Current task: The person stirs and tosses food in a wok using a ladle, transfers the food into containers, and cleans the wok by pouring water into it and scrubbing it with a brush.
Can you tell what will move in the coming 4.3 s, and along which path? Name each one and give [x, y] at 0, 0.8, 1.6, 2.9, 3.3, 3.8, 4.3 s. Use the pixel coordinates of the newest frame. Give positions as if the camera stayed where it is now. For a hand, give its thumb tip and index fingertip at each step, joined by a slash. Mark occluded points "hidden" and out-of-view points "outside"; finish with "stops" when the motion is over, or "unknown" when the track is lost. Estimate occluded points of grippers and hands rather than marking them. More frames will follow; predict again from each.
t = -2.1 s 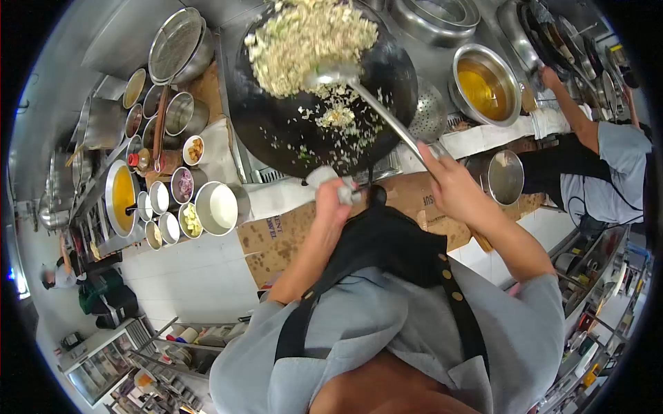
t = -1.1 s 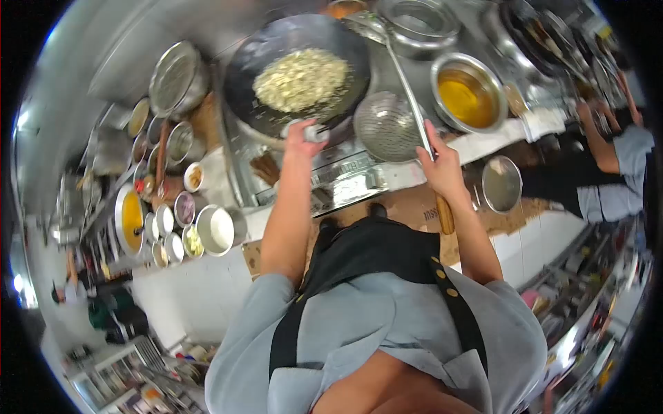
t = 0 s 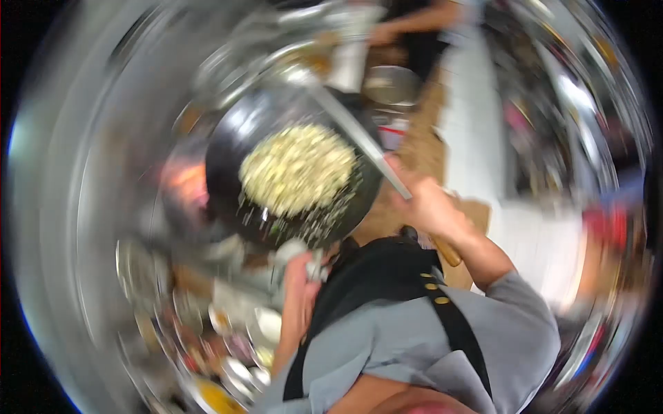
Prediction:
black wok: [293, 168] [559, 158] [579, 106] [516, 109] [548, 145] [572, 132] [586, 117]
metal ladle with wooden handle: [373, 155] [578, 272] [543, 239] [562, 183] [537, 198] [563, 185] [590, 160]
folded white cloth: [298, 259] [526, 181] [554, 114] [496, 169] [516, 187] [558, 158] [574, 137]
fried rice: [296, 170] [552, 167] [570, 110] [510, 111] [534, 138] [566, 132] [581, 115]
left hand: [309, 255]/[311, 251] [529, 183]/[529, 183] [557, 118]/[557, 118] [503, 173]/[501, 171] [522, 196]/[522, 197] [560, 162]/[560, 163] [576, 141]/[575, 140]
right hand: [399, 196]/[389, 158] [557, 287]/[570, 285] [533, 246]/[540, 246] [560, 211]/[563, 196] [568, 199]/[563, 192] [597, 190]/[590, 182] [611, 166]/[604, 159]

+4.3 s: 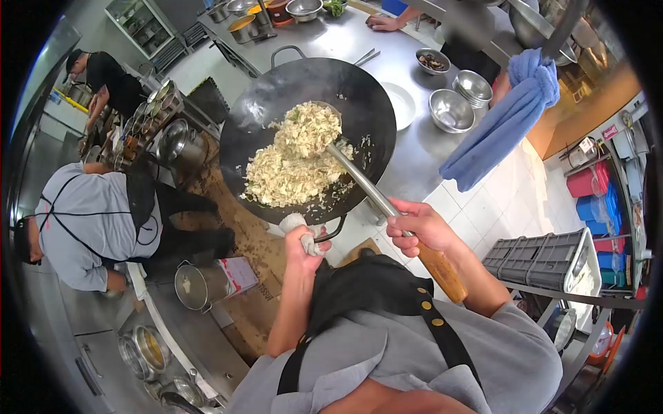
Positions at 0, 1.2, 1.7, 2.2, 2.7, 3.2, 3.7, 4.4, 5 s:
black wok: [308, 141] outside outside [152, 336] [115, 339] [129, 334] [122, 305] [118, 342] [118, 342]
metal ladle with wooden handle: [373, 193] [307, 272] [264, 221] [202, 321] [149, 336] stops
folded white cloth: [301, 231] [257, 329] [258, 323] [227, 371] [162, 364] [169, 360] hidden hidden [239, 301]
fried rice: [293, 157] [223, 294] [207, 298] [194, 342] [148, 352] [163, 358] [148, 336] [150, 344] [153, 353]
left hand: [309, 232]/[311, 224] [264, 328]/[265, 322] [262, 317]/[259, 311] [217, 360]/[221, 359] [158, 363]/[156, 356] [164, 352]/[165, 351] [161, 312]/[162, 312] [166, 299]/[167, 298] [241, 295]/[241, 293]
right hand: [394, 224]/[381, 203] [356, 318]/[337, 304] [339, 238]/[312, 220] [198, 336]/[200, 333] [219, 277]/[222, 275] [211, 283]/[211, 286] [216, 294]/[215, 290] [388, 297]/[390, 292] [322, 253]/[330, 251]

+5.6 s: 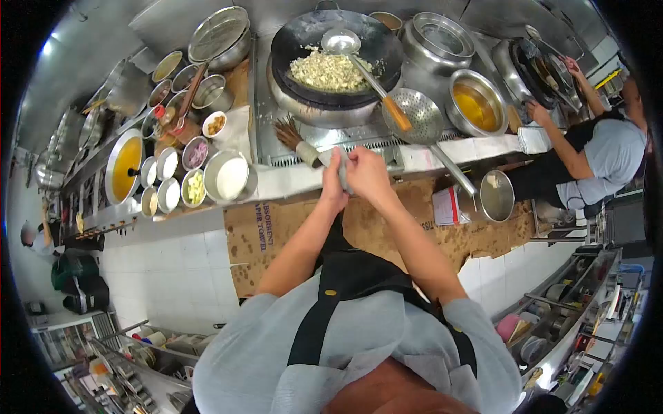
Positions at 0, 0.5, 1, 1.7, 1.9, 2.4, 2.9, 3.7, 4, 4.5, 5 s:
black wok: [336, 54] [328, 36] [338, 42] [348, 42] [350, 44] [345, 44] [340, 44] [330, 43] [334, 46] [356, 65] [343, 57]
metal ladle with wooden handle: [368, 79] [364, 69] [406, 57] [421, 99] [396, 90] [387, 88] [381, 60] [382, 79] [398, 95] [407, 116] [394, 113]
folded white cloth: [340, 166] [348, 94] [344, 100] [343, 104] [345, 107] [344, 114] [341, 99] [346, 100] [332, 110] [344, 138] [328, 123]
fried rice: [329, 71] [327, 68] [331, 69] [335, 70] [338, 60] [336, 60] [336, 65] [332, 59] [334, 69] [342, 51] [342, 76]
left hand: [332, 150]/[349, 151] [348, 82]/[355, 88] [351, 94]/[350, 93] [348, 93]/[346, 93] [351, 105]/[352, 105] [351, 112]/[350, 109] [346, 94]/[347, 93] [351, 92]/[351, 94] [340, 100]/[341, 101] [353, 137]/[353, 132] [338, 122]/[340, 120]
right hand: [349, 162]/[352, 158] [383, 87]/[387, 86] [436, 90]/[425, 66] [467, 136]/[451, 105] [416, 113]/[409, 91] [417, 120]/[408, 95] [390, 66]/[388, 72] [392, 99]/[394, 83] [435, 131]/[424, 102] [428, 160]/[430, 131] [397, 156]/[409, 132]

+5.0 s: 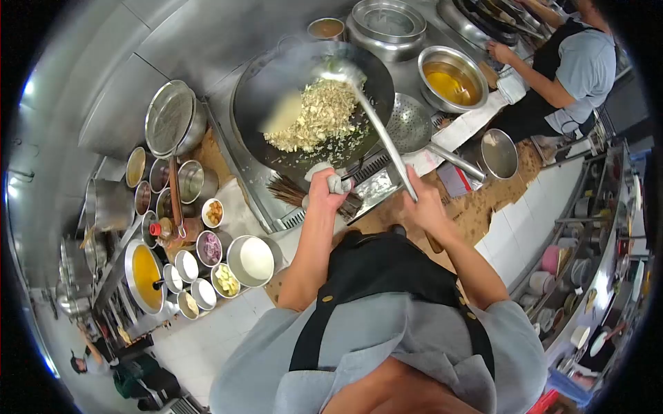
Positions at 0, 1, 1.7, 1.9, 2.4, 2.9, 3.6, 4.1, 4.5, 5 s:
black wok: [313, 109] [310, 114] [329, 129] [331, 129] [336, 147] [305, 145] [257, 115] [239, 116] [173, 136] [213, 96]
metal ladle with wooden handle: [388, 145] [341, 170] [368, 211] [364, 220] [365, 217] [231, 241] [178, 208] [272, 275] [199, 305] [169, 202]
folded white cloth: [325, 177] [318, 194] [310, 203] [306, 202] [307, 225] [264, 195] [235, 137] [215, 139] [156, 166] [193, 142]
fried rice: [314, 115] [301, 125] [325, 141] [330, 134] [327, 147] [300, 144] [255, 110] [237, 111] [172, 131] [213, 94]
left hand: [335, 172]/[335, 168] [325, 188]/[327, 186] [311, 193]/[320, 194] [314, 187]/[330, 189] [314, 229]/[322, 225] [265, 195]/[273, 196] [234, 143]/[239, 143] [216, 144]/[219, 146] [156, 170]/[160, 168] [194, 145]/[197, 143]
right hand: [409, 191]/[412, 162] [359, 176]/[344, 180] [357, 210]/[366, 227] [361, 223]/[365, 235] [383, 260]/[371, 240] [228, 253]/[228, 252] [172, 222]/[177, 214] [255, 263]/[267, 281] [185, 301]/[185, 311] [156, 233]/[170, 227]

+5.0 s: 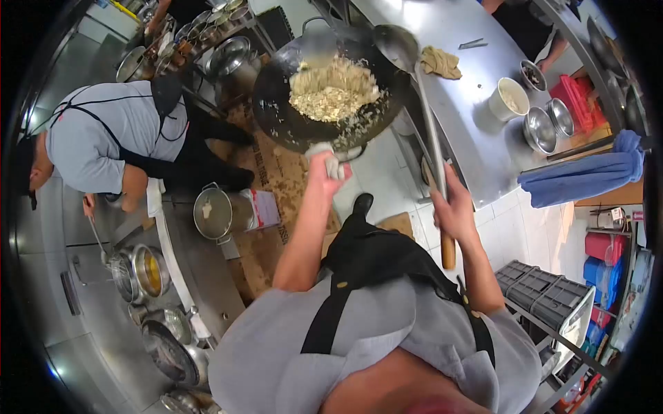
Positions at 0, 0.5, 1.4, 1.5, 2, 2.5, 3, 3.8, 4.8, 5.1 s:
black wok: [331, 91] [344, 73] [445, 60] [441, 60] [446, 60] [477, 93] [417, 92] [415, 79] [416, 133] [407, 106]
metal ladle with wooden handle: [431, 140] [388, 165] [537, 145] [536, 153] [526, 148] [551, 147] [524, 153] [527, 152] [527, 178] [536, 162]
folded white cloth: [326, 158] [346, 163] [407, 111] [400, 107] [420, 105] [486, 162] [410, 145] [404, 145] [409, 180] [396, 179]
fried rice: [331, 89] [330, 78] [436, 71] [428, 69] [437, 68] [476, 98] [420, 86] [418, 74] [494, 105] [503, 84]
left hand: [332, 158]/[332, 155] [359, 168]/[357, 163] [415, 115]/[416, 115] [408, 111]/[409, 111] [426, 108]/[429, 109] [490, 160]/[486, 159] [413, 134]/[411, 140] [412, 141]/[415, 137] [409, 176]/[409, 184] [405, 171]/[403, 173]
right hand: [437, 196]/[444, 166] [387, 174]/[388, 174] [545, 146]/[534, 131] [536, 144]/[536, 135] [510, 166]/[525, 159] [553, 201]/[557, 182] [533, 206]/[530, 182] [534, 195]/[529, 171] [541, 199]/[538, 196] [551, 193]/[540, 179]

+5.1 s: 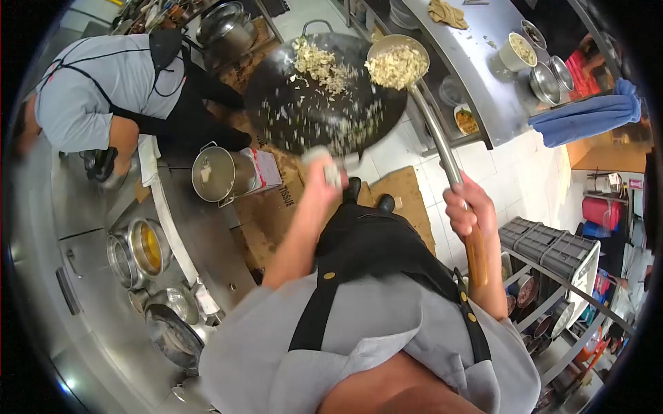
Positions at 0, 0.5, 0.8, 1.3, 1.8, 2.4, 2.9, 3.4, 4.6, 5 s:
black wok: [325, 95] [312, 87] [311, 98] [354, 83] [403, 103] [435, 61] [386, 75] [371, 87] [372, 25] [370, 12]
metal ladle with wooden handle: [442, 150] [412, 152] [416, 160] [394, 160] [452, 156] [552, 101] [548, 93] [540, 94] [441, 94] [404, 37]
folded white cloth: [323, 166] [318, 136] [314, 158] [343, 177] [350, 171] [407, 125] [371, 139] [356, 153] [345, 102] [334, 90]
fried rice: [397, 66] [353, 82] [360, 87] [350, 84] [447, 62] [562, 53] [555, 44] [544, 42] [524, 39] [524, 39]
left hand: [329, 157]/[330, 158] [317, 124]/[318, 129] [321, 153]/[317, 156] [351, 178]/[351, 175] [359, 170]/[365, 172] [415, 123]/[417, 125] [376, 134]/[378, 134] [361, 147]/[362, 145] [354, 100]/[355, 101] [343, 91]/[343, 89]
right hand: [459, 185]/[449, 168] [428, 174]/[420, 165] [430, 190]/[422, 174] [403, 178]/[404, 172] [460, 197]/[448, 174] [552, 110]/[552, 112] [541, 109]/[541, 101] [533, 110]/[535, 101] [441, 157]/[455, 131] [434, 85]/[429, 50]

